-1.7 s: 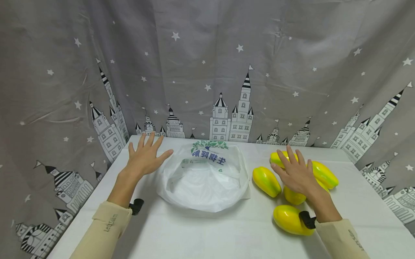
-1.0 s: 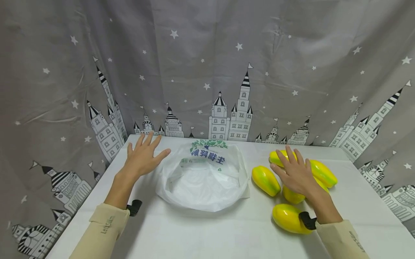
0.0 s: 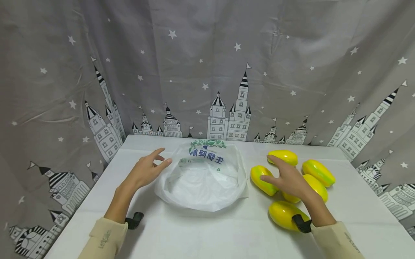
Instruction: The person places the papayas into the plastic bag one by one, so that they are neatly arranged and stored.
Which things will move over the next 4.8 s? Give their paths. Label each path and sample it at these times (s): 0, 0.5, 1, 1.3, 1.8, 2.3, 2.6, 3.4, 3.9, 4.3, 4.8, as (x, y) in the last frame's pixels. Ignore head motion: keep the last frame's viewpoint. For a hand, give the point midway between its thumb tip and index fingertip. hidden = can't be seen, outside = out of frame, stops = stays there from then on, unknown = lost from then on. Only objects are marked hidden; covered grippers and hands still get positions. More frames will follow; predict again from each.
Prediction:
yellow papaya: (264, 180) (264, 180) (264, 180) (264, 180) (259, 178) (260, 179) (261, 179) (261, 179) (260, 179) (261, 175) (262, 168)
right hand: (256, 166) (249, 168) (247, 169) (247, 170) (249, 171) (254, 172) (253, 175) (253, 174) (254, 174) (255, 171) (256, 166)

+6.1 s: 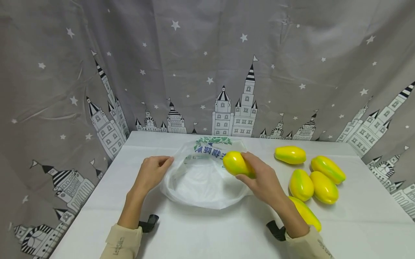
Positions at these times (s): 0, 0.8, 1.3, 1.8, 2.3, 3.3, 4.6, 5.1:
yellow papaya: (239, 165) (214, 160) (204, 158) (200, 159) (197, 157) (199, 155) stops
right hand: (231, 165) (205, 159) (198, 157) (195, 157) (191, 156) (195, 154) (234, 177) (249, 184)

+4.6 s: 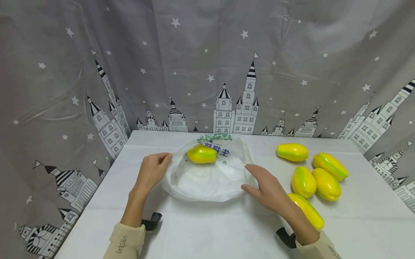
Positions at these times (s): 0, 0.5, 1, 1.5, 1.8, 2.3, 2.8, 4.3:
yellow papaya: (307, 212) (307, 212) (307, 212) (307, 212) (299, 207) (300, 206) (300, 206) (290, 191)
right hand: (236, 176) (252, 182) (269, 189) (282, 198) (284, 202) (285, 204) (285, 205) (283, 193)

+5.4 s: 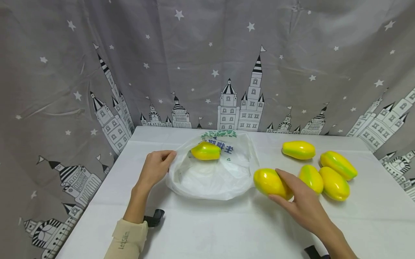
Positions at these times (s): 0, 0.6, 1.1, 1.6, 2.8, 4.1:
yellow papaya: (273, 184) (240, 174) (222, 170) (210, 163) (201, 161) (200, 164)
right hand: (263, 182) (232, 173) (215, 171) (202, 164) (195, 160) (193, 161)

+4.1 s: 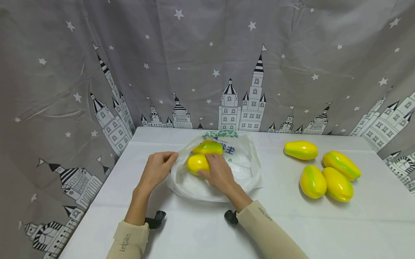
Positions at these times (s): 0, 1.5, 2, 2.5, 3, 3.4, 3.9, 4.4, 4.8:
yellow papaya: (313, 182) (313, 182) (313, 182) (313, 182) (313, 182) (310, 182) (308, 180) stops
right hand: (194, 162) (222, 161) (243, 160) (271, 161) (286, 168) (291, 173) (293, 168) (292, 165) (292, 169)

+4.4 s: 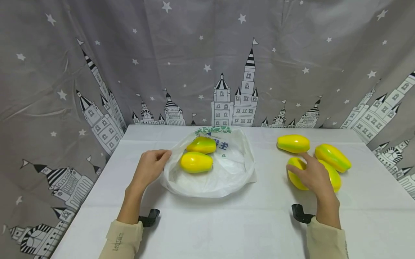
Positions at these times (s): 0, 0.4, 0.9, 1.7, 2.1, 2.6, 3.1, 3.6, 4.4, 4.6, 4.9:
yellow papaya: (298, 174) (296, 174) (293, 174) (290, 168) (289, 167) (289, 159) (280, 154) (263, 153) (224, 162) (218, 165) (207, 168)
right hand: (285, 159) (285, 163) (283, 167) (280, 164) (280, 163) (280, 158) (273, 152) (258, 152) (218, 163) (211, 166) (201, 170)

